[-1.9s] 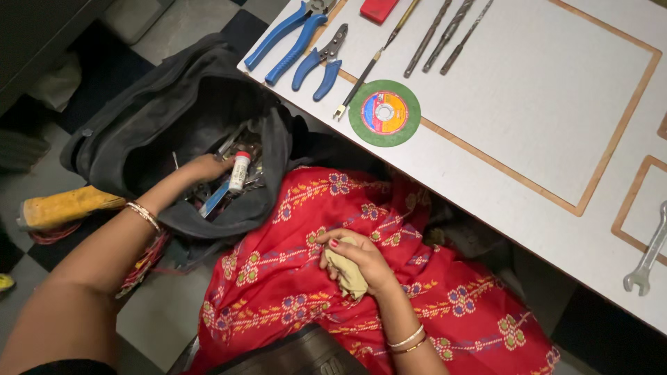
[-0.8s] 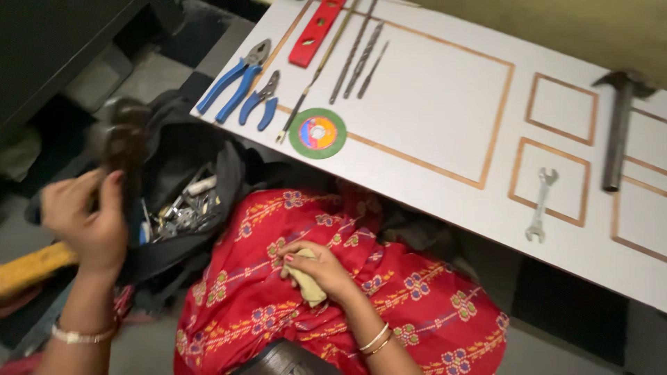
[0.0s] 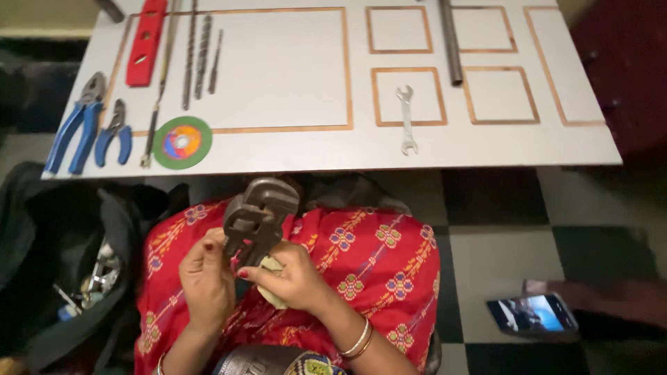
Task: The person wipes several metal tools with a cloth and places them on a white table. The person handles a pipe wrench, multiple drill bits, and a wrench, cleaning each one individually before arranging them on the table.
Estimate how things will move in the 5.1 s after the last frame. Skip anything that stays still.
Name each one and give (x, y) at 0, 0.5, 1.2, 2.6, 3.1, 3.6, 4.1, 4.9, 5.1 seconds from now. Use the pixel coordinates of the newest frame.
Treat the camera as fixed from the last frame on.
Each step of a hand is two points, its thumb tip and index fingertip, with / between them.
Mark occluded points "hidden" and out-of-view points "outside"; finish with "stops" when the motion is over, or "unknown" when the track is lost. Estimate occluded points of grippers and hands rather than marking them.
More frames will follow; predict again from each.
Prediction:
pipe wrench with blue handle: (257, 229) (286, 252) (293, 234) (277, 237) (285, 244) (299, 246) (277, 248) (278, 240) (268, 241)
left hand: (210, 244)/(232, 237) (255, 240)/(273, 216) (279, 249)/(281, 208) (275, 250)/(238, 186) (274, 257)/(254, 192) (292, 266)/(265, 195) (276, 253)/(251, 193) (274, 247)/(252, 189) (264, 246)/(246, 185)
right hand: (247, 274)/(242, 258) (290, 261)/(287, 244) (296, 249)/(297, 230) (290, 247)/(290, 235) (287, 250)/(289, 235) (289, 248)/(291, 231) (288, 248)/(289, 231) (288, 253)/(288, 235) (287, 256)/(283, 236)

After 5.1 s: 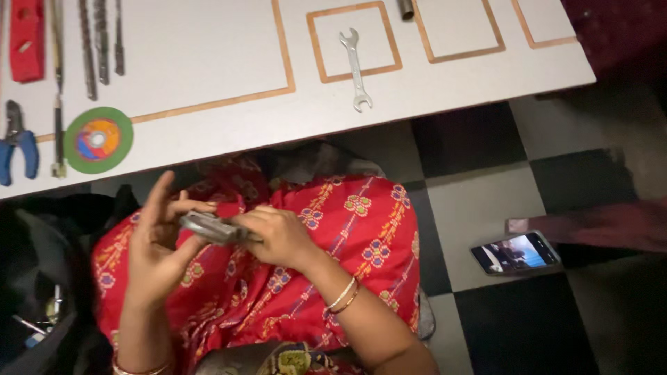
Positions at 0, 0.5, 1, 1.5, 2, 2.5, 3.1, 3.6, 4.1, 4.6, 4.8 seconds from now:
pipe wrench with blue handle: (216, 229) (213, 230) (230, 218) (250, 238) (228, 241) (243, 231) (254, 230) (253, 240) (239, 252) (225, 247) (234, 251)
pale yellow cloth: hidden hidden hidden (273, 254) (307, 231) hidden hidden (266, 168) (198, 258) (164, 195) (185, 226)
left hand: (211, 235)/(170, 173) (212, 246)/(161, 177) (215, 264)/(183, 185) (259, 253)/(264, 238) (234, 281)/(241, 276) (249, 282)/(249, 267) (256, 289)/(257, 267) (258, 281)/(256, 273) (250, 273)/(250, 265) (233, 267)/(233, 277) (238, 268)/(238, 278)
right hand: (244, 240)/(235, 221) (254, 234)/(245, 222) (247, 225)/(249, 220) (249, 248)/(246, 237) (275, 215)/(279, 196) (175, 273)/(172, 258) (194, 296)/(179, 288) (247, 181)/(237, 172) (199, 250)/(190, 235) (169, 188)/(174, 184) (185, 232)/(186, 205)

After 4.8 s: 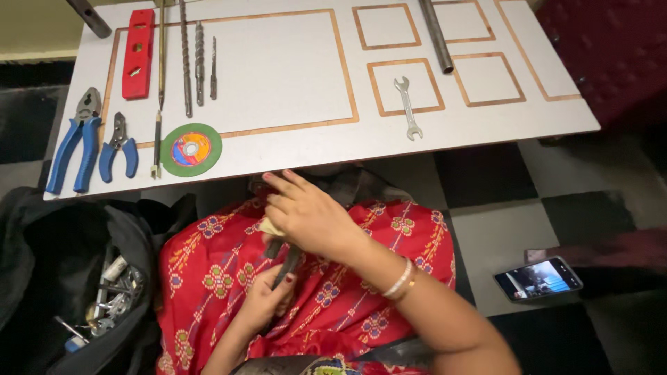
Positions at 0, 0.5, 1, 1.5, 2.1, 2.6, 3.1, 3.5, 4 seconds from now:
pipe wrench with blue handle: (287, 260) (284, 247) (281, 250) (294, 251) (317, 266) (306, 260) (323, 257) (295, 268) (279, 231)
pale yellow cloth: (271, 226) (312, 219) (307, 203) (344, 202) (327, 216) (283, 245) (361, 208) (332, 216) hidden
left hand: (290, 276)/(288, 286) (286, 267)/(292, 275) (285, 268)/(286, 281) (288, 272)/(293, 287) (308, 288)/(302, 306) (301, 283)/(302, 300) (306, 284)/(301, 300) (300, 278)/(302, 275) (291, 283)/(283, 278)
right hand: (270, 231)/(273, 208) (293, 242)/(295, 213) (294, 228)/(297, 213) (360, 197)/(347, 187) (323, 190)/(318, 212) (308, 218)/(296, 221) (376, 175)/(353, 195) (271, 229)/(289, 228) (262, 252)/(278, 247)

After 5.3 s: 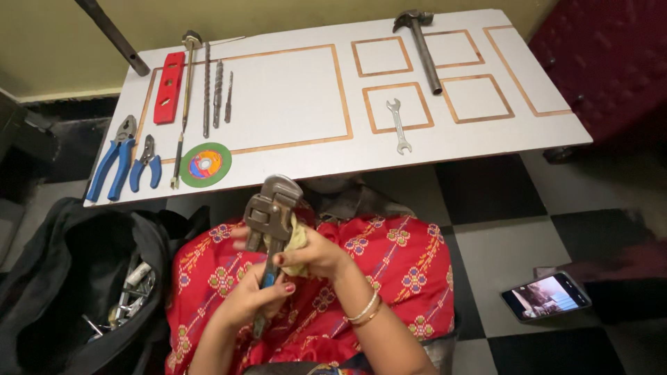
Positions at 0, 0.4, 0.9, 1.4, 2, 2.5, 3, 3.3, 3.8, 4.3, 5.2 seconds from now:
pipe wrench with blue handle: (273, 242) (278, 224) (285, 213) (279, 199) (307, 207) (273, 221) (268, 223) (252, 221) (220, 222) (211, 228) (240, 231)
pale yellow cloth: (296, 246) (295, 228) (295, 233) (294, 217) (302, 234) (283, 255) (285, 256) (280, 259) (278, 248) hidden hidden
left hand: (288, 286)/(274, 288) (286, 270)/(288, 263) (286, 260)/(290, 258) (279, 247)/(281, 259) (280, 241)/(296, 246) (257, 190)/(271, 191) (261, 204)/(265, 199) (233, 202)/(244, 197) (176, 215)/(192, 201) (165, 225)/(182, 206) (222, 221)/(231, 209)
right hand: (285, 260)/(259, 225) (269, 214)/(270, 215) (314, 197)/(296, 198) (318, 209)/(294, 193) (304, 205)/(298, 209) (275, 224)/(279, 216) (283, 209)/(276, 211) (278, 215)/(280, 229) (277, 206)/(276, 226) (267, 221)/(268, 228) (253, 229)/(266, 239)

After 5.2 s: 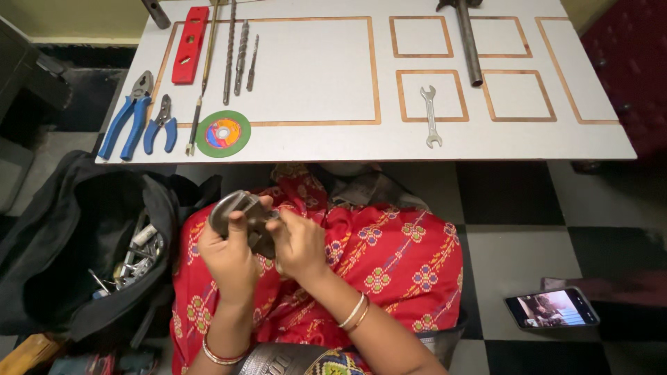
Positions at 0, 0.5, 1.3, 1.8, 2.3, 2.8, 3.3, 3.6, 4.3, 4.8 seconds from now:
pipe wrench with blue handle: (253, 221) (240, 234) (241, 211) (272, 250) (294, 240) (310, 240) (325, 236) (330, 228) (303, 245) (292, 210)
pale yellow cloth: hidden (328, 314) (299, 332) (335, 180) (305, 185) (280, 189) (339, 209) (354, 208) (329, 177) (346, 227)
left hand: (236, 211)/(246, 198) (175, 196)/(208, 187) (250, 221)/(261, 231) (294, 263)/(294, 243) (306, 265)/(299, 264) (310, 268)/(311, 272) (317, 259)/(316, 274) (326, 251)/(319, 268) (317, 252)/(315, 259) (291, 225)/(299, 245)
right hand: (268, 221)/(279, 230) (290, 301)/(288, 305) (258, 314)/(274, 309) (230, 217)/(257, 178) (253, 187)/(293, 190) (343, 170)/(309, 191) (399, 184)/(337, 176) (371, 166)/(350, 170) (315, 208)/(322, 192) (333, 206)/(330, 190)

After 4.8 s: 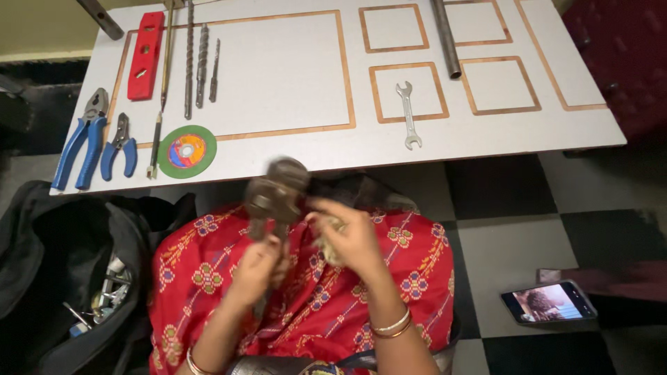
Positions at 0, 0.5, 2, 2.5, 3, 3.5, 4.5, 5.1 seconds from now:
pipe wrench with blue handle: (275, 224) (269, 184) (519, 19) (512, 19) (515, 14) (510, 25) (504, 18) (497, 11)
pale yellow cloth: (330, 240) (304, 311) (525, 78) (522, 78) (513, 78) (526, 96) (541, 106) (316, 243)
left hand: (275, 241)/(285, 260) (255, 182)/(286, 191) (279, 179)/(285, 152) (281, 176)/(287, 151) (280, 176)/(286, 151) (283, 178)/(288, 151) (282, 178)/(288, 153) (290, 182)/(284, 152)
right hand: (314, 219)/(311, 202) (288, 284)/(280, 276) (549, 45)/(544, 44) (550, 55)/(546, 50) (544, 41)/(536, 53) (522, 80)/(538, 84) (521, 66)/(531, 68) (295, 224)/(288, 224)

